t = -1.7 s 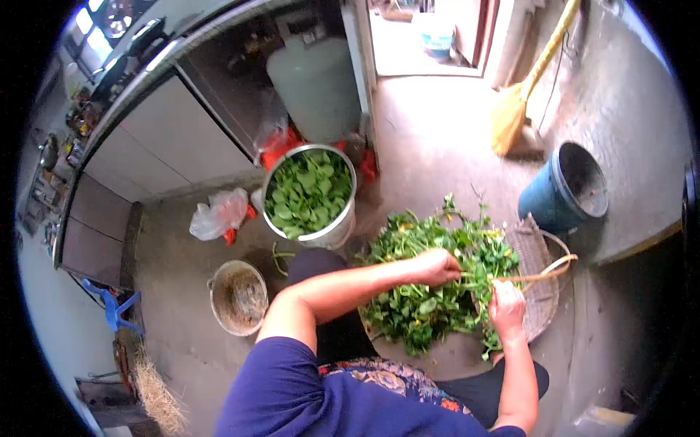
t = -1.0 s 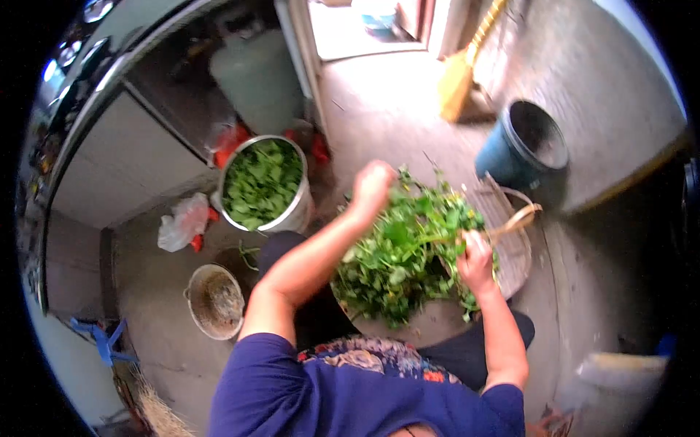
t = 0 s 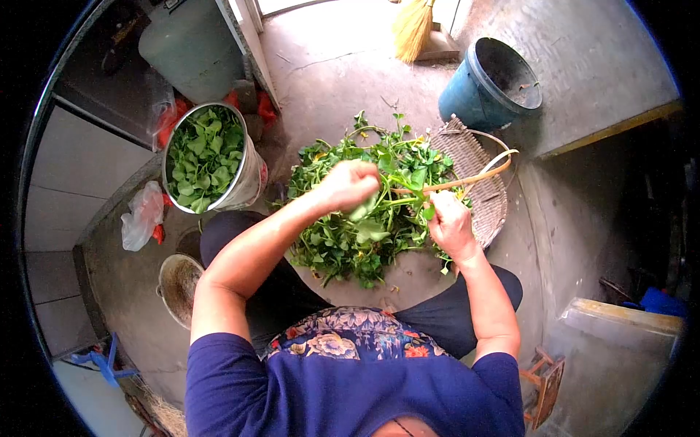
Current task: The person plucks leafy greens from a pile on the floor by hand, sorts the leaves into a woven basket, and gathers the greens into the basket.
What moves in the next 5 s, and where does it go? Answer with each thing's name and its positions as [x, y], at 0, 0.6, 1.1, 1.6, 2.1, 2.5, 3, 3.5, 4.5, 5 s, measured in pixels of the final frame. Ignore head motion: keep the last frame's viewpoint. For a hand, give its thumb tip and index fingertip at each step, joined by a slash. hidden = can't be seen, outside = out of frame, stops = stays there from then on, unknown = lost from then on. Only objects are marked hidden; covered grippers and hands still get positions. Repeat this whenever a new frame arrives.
short leafy green stem: [416, 197] [425, 188] [422, 195] [415, 211] [386, 228] hidden hidden hidden hidden hidden
long leafy green vine: hidden hidden hidden hidden hidden hidden [432, 188] [465, 181] [488, 171] [429, 171]
left hand: [375, 186]/[376, 192] [389, 205]/[389, 217] [337, 142]/[344, 145] [363, 163]/[364, 169] [370, 220]/[364, 225] [324, 135]/[329, 143] [366, 160]/[368, 168] [380, 175]/[380, 186] [381, 189]/[377, 197] [390, 183]/[389, 194]
right hand: [432, 207]/[431, 196] [438, 200]/[440, 189] [421, 205]/[419, 202] [417, 227]/[418, 209] [403, 233]/[398, 221] [406, 264]/[410, 251] [424, 195]/[447, 192] [477, 205]/[480, 202] [472, 214]/[470, 199] [436, 194]/[431, 188]

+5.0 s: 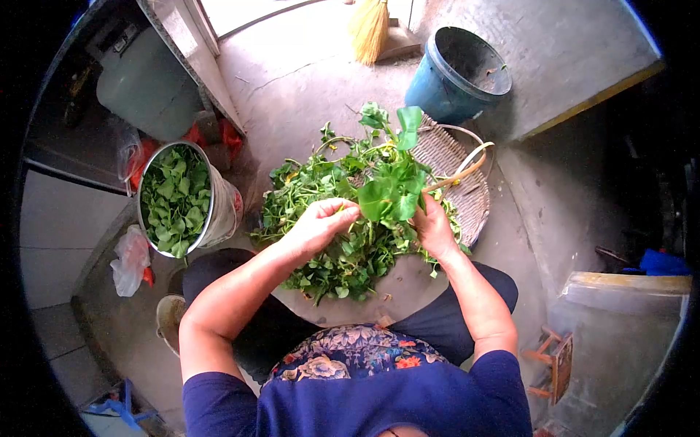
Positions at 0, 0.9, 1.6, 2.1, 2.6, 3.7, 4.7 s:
long leafy green vine: [398, 184] [413, 186] [384, 222] [381, 230] [366, 240] [367, 239] [356, 218]
left hand: [356, 209]/[357, 219] [349, 215]/[347, 220] [322, 195]/[330, 198] [283, 170]/[280, 164] [331, 228]/[328, 222] [335, 230]/[333, 217] [172, 165]/[169, 160]
right hand: [409, 207]/[404, 201] [419, 199]/[413, 202] [401, 229]/[392, 226] [391, 246]/[380, 249] [379, 244]/[383, 243] [383, 248]/[380, 246] [374, 223]/[366, 222]

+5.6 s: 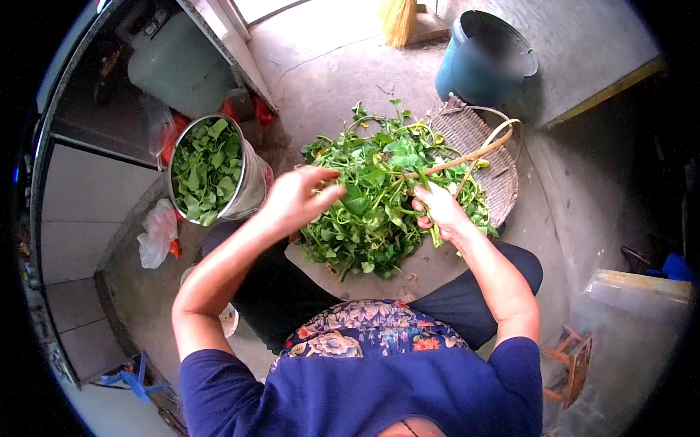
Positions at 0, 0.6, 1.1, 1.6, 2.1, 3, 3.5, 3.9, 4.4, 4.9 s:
long leafy green vine: [407, 180] [391, 179] hidden hidden hidden hidden hidden hidden hidden hidden
bunch of leafy green vines: hidden hidden [465, 207] [467, 182] [464, 177] [466, 173] [461, 177] [480, 166] [496, 169] [512, 172]
left hand: [338, 190]/[333, 176] [331, 171]/[323, 154] [362, 233]/[371, 212] [367, 229]/[377, 207] [368, 231]/[377, 212] [367, 229]/[376, 217] [362, 231]/[375, 215] [364, 225]/[371, 217] [362, 228]/[364, 221] [399, 221]/[403, 201]
right hand: [416, 187]/[412, 191] [396, 225]/[403, 194] [475, 209]/[480, 204] [470, 182]/[469, 183] [427, 187]/[443, 177] [488, 168]/[482, 165] [486, 183]/[488, 174] [506, 164]/[508, 157] [524, 167]/[523, 165] [550, 194]/[542, 176]

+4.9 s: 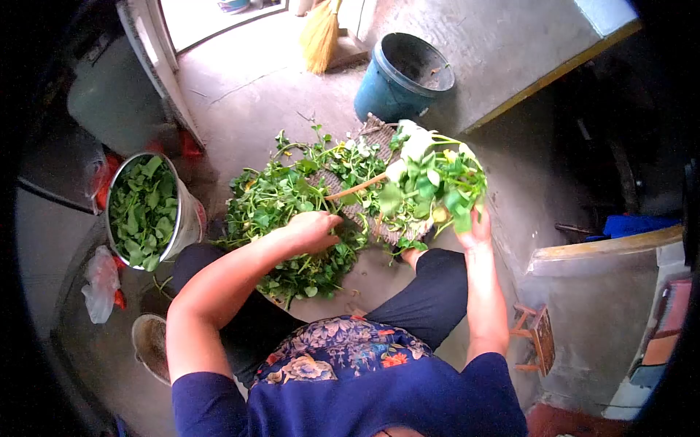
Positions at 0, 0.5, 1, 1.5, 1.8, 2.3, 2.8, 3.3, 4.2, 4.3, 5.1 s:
bunch of leafy green vines: [435, 180] [341, 209] [395, 216] [377, 205] [362, 221] [368, 215] [375, 212] [375, 210] [379, 210] [377, 210] [372, 202]
left hand: [336, 241]/[337, 221] [350, 219]/[362, 204] [350, 239]/[362, 211] [339, 207]/[339, 206] [344, 232]/[343, 228] [328, 235]/[318, 238] [312, 217]/[310, 211] [281, 166]/[288, 169] [306, 224]/[299, 223] [306, 209]/[300, 211] [315, 209]/[306, 207]
right hand: [474, 193]/[464, 179] [366, 232]/[350, 231] [361, 225]/[349, 215] [363, 218]/[350, 216] [357, 228]/[340, 231] [356, 223]/[352, 229] [348, 230]/[350, 241] [353, 225]/[353, 239] [356, 225]/[358, 236] [355, 224]/[357, 234] [348, 204]/[348, 212]

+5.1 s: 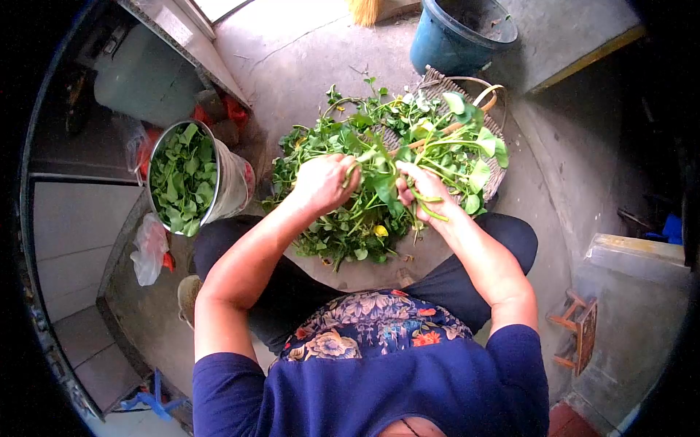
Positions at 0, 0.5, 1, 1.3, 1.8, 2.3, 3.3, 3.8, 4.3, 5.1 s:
bunch of leafy green vines: [427, 164] [366, 187] [349, 204] [354, 206] [404, 171] [378, 177] [390, 163] [387, 148] [412, 177] [422, 176]
left hand: [359, 170]/[350, 167] [344, 207]/[344, 213] [363, 217]/[359, 214] [361, 208]/[362, 209] [373, 201]/[375, 208] [370, 207]/[372, 210] [349, 190]/[349, 201] [305, 130]/[313, 136] [330, 139]/[334, 142] [324, 150]/[333, 152]
right hand: [400, 164]/[399, 173] [372, 172]/[363, 174] [361, 198]/[362, 200] [368, 189]/[363, 187] [412, 164]/[402, 170] [399, 170]/[393, 168] [402, 169]/[399, 169] [412, 161]/[409, 158] [421, 170]/[406, 177] [401, 184]/[398, 192]

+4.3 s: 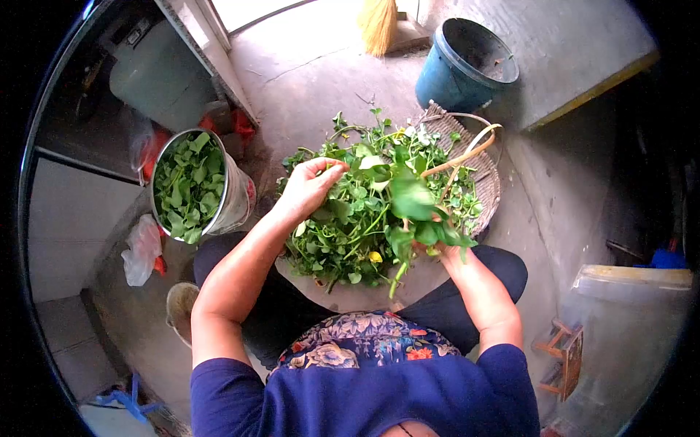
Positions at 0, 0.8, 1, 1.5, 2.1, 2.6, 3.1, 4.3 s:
bunch of leafy green vines: [413, 208] [423, 207] [386, 216] [377, 224] [382, 228] [377, 228] [385, 221] [426, 213]
left hand: [343, 167]/[345, 170] [341, 177]/[347, 180] [311, 162]/[314, 161] [346, 218]/[344, 209] [282, 142]/[289, 145] [356, 218]/[358, 213] [336, 226]/[334, 219] [363, 202]/[368, 206]
right hand: [422, 202]/[408, 207] [403, 214]/[399, 221] [407, 215]/[401, 213] [392, 224]/[390, 226] [408, 231]/[401, 228] [397, 231]/[395, 235] [402, 225]/[399, 222] [433, 208]/[423, 210]

